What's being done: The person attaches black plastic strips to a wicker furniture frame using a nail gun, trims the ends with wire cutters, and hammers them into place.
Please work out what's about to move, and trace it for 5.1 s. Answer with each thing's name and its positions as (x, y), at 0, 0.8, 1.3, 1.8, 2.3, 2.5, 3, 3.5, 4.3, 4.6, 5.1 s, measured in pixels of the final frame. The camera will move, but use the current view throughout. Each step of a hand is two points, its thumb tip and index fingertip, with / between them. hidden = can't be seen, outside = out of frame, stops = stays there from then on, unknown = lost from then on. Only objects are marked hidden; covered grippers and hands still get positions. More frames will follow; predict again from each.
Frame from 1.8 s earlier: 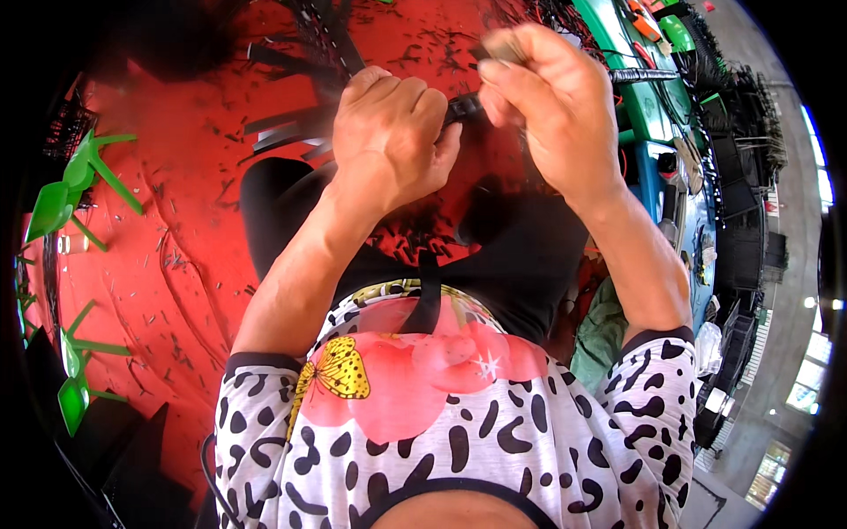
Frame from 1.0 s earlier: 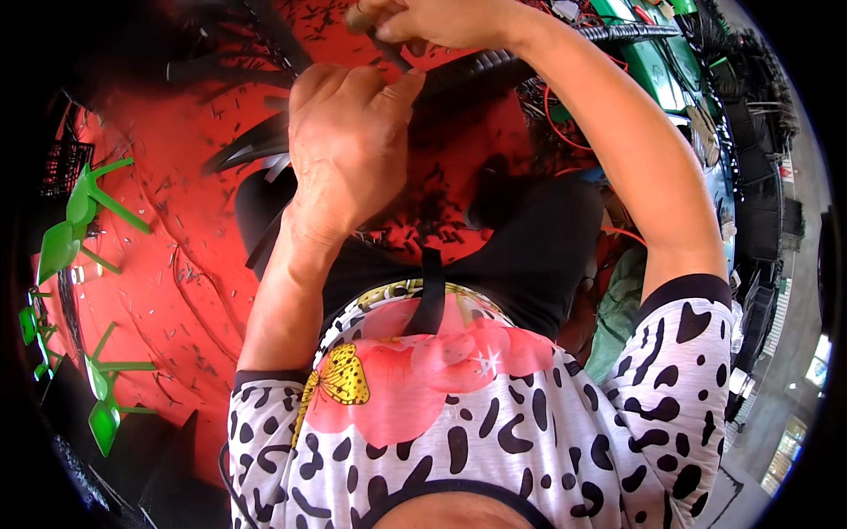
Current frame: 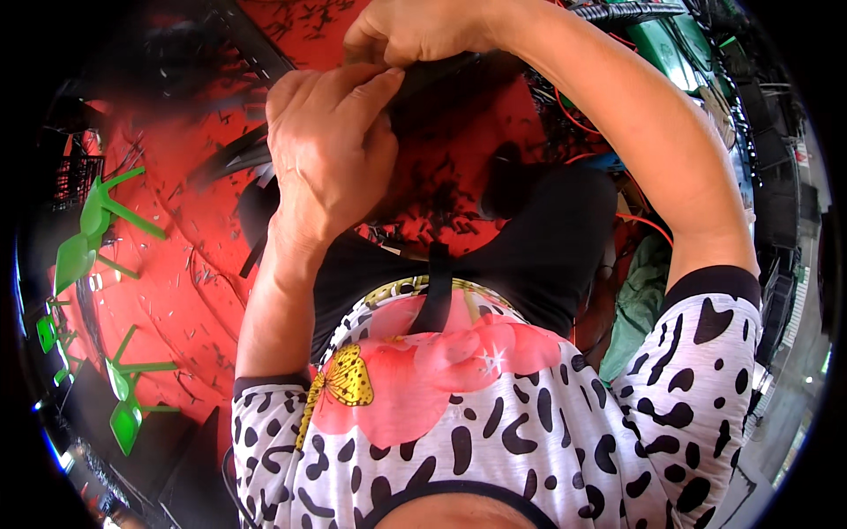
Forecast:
gray pneumatic nail gun: hidden (710, 171) (710, 171) (710, 171) (710, 171) (702, 139) (708, 148) (588, 132) (577, 131) (580, 133) (575, 141)
left hand: (367, 108)/(395, 68) (338, 91)/(307, 6) (389, 111)/(365, 69) (393, 96)/(385, 64) (348, 105)/(344, 79) (360, 108)/(354, 72) (371, 113)/(369, 49) (384, 111)/(374, 33) (376, 117)/(374, 44) (379, 120)/(375, 43) (388, 109)/(366, 31)
right hand: (392, 69)/(363, 81) (389, 74)/(393, 67) (388, 84)/(378, 77) (365, 87)/(343, 73) (664, 103)/(682, 98) (679, 149)/(700, 152) (694, 169)/(700, 168) (595, 283)/(599, 254) (592, 285)/(592, 262) (592, 288)/(595, 267) (585, 279)/(585, 251)

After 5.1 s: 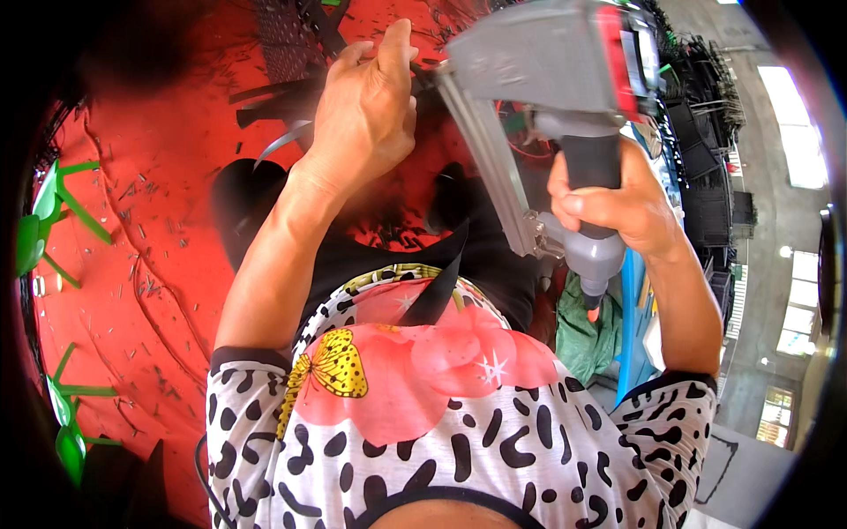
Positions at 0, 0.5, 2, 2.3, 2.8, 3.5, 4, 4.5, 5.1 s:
gray pneumatic nail gun: (562, 106) (648, 165) hidden hidden (636, 165) stops
yellow-handled wire cutters: hidden hidden (499, 50) (467, 49) (636, 150) (657, 287) stops
black plastic strip: hidden hidden hidden hidden hidden hidden (439, 83) (461, 47) (438, 75)
left hand: (399, 92)/(409, 23) (394, 84)/(399, 21) (377, 86)/(388, 10) (391, 92)/(412, 16) (385, 87)/outside (380, 33)/(387, 33) (374, 53)/(384, 47) (393, 71)/(391, 57) (411, 97)/(411, 82)
right hand: (574, 201)/(568, 188) (629, 176)/(639, 174) (509, 75)/(513, 31) (487, 73)/(474, 24) (627, 153)/(639, 147) (409, 85)/(412, 59) (424, 88)/(434, 78) (450, 48)/(437, 80) (411, 24)/(436, 49)

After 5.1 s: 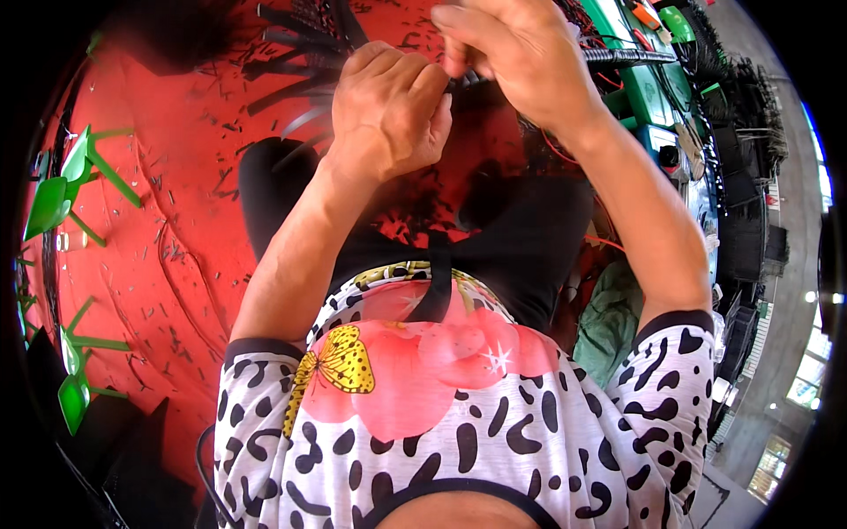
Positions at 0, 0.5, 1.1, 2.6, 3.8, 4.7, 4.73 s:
black plastic strip: (463, 73) (405, 47) (418, 54) (422, 77) (419, 52) hidden hidden
left hand: (439, 94)/(438, 78) (434, 94)/(446, 64) (408, 94)/(437, 62) (397, 86)/(406, 9) (427, 95)/(436, 68) (368, 83)/(364, 58) (369, 83)/(365, 57)
right hand: (434, 17)/(463, 45) (377, 41)/(409, 42) (423, 47)/(403, 49) (429, 89)/(433, 76) (411, 64)/(409, 60) (651, 194)/(671, 198) (652, 194)/(671, 196)

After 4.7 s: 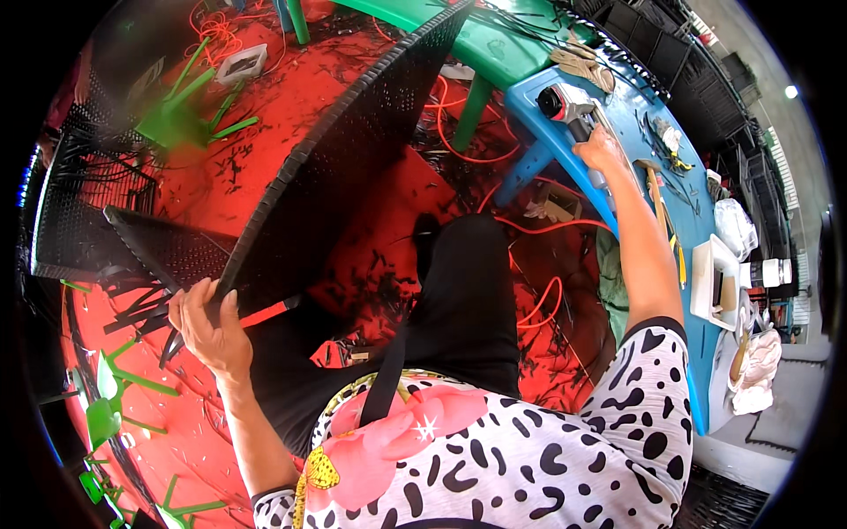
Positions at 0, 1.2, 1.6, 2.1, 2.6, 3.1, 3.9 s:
gray pneumatic nail gun: (577, 119) (398, 190) (410, 186) (525, 114) (559, 123) (552, 121) hidden
yellow-handled wire cutters: (679, 257) (679, 257) (679, 257) (679, 257) (679, 257) (667, 252) (214, 254)
left hand: (226, 286)/(207, 275) (247, 274)/(198, 243) (249, 278)/(183, 257) (246, 258)/(206, 231) (187, 252)/(162, 231) (161, 257)/(138, 231) (216, 289)/(172, 240)
right hand: (573, 143)/(596, 129) (370, 367)/(377, 349) (361, 370)/(370, 354) (483, 237)/(483, 216) (557, 144)/(577, 127) (656, 242)/(682, 247) (280, 213)/(255, 184)

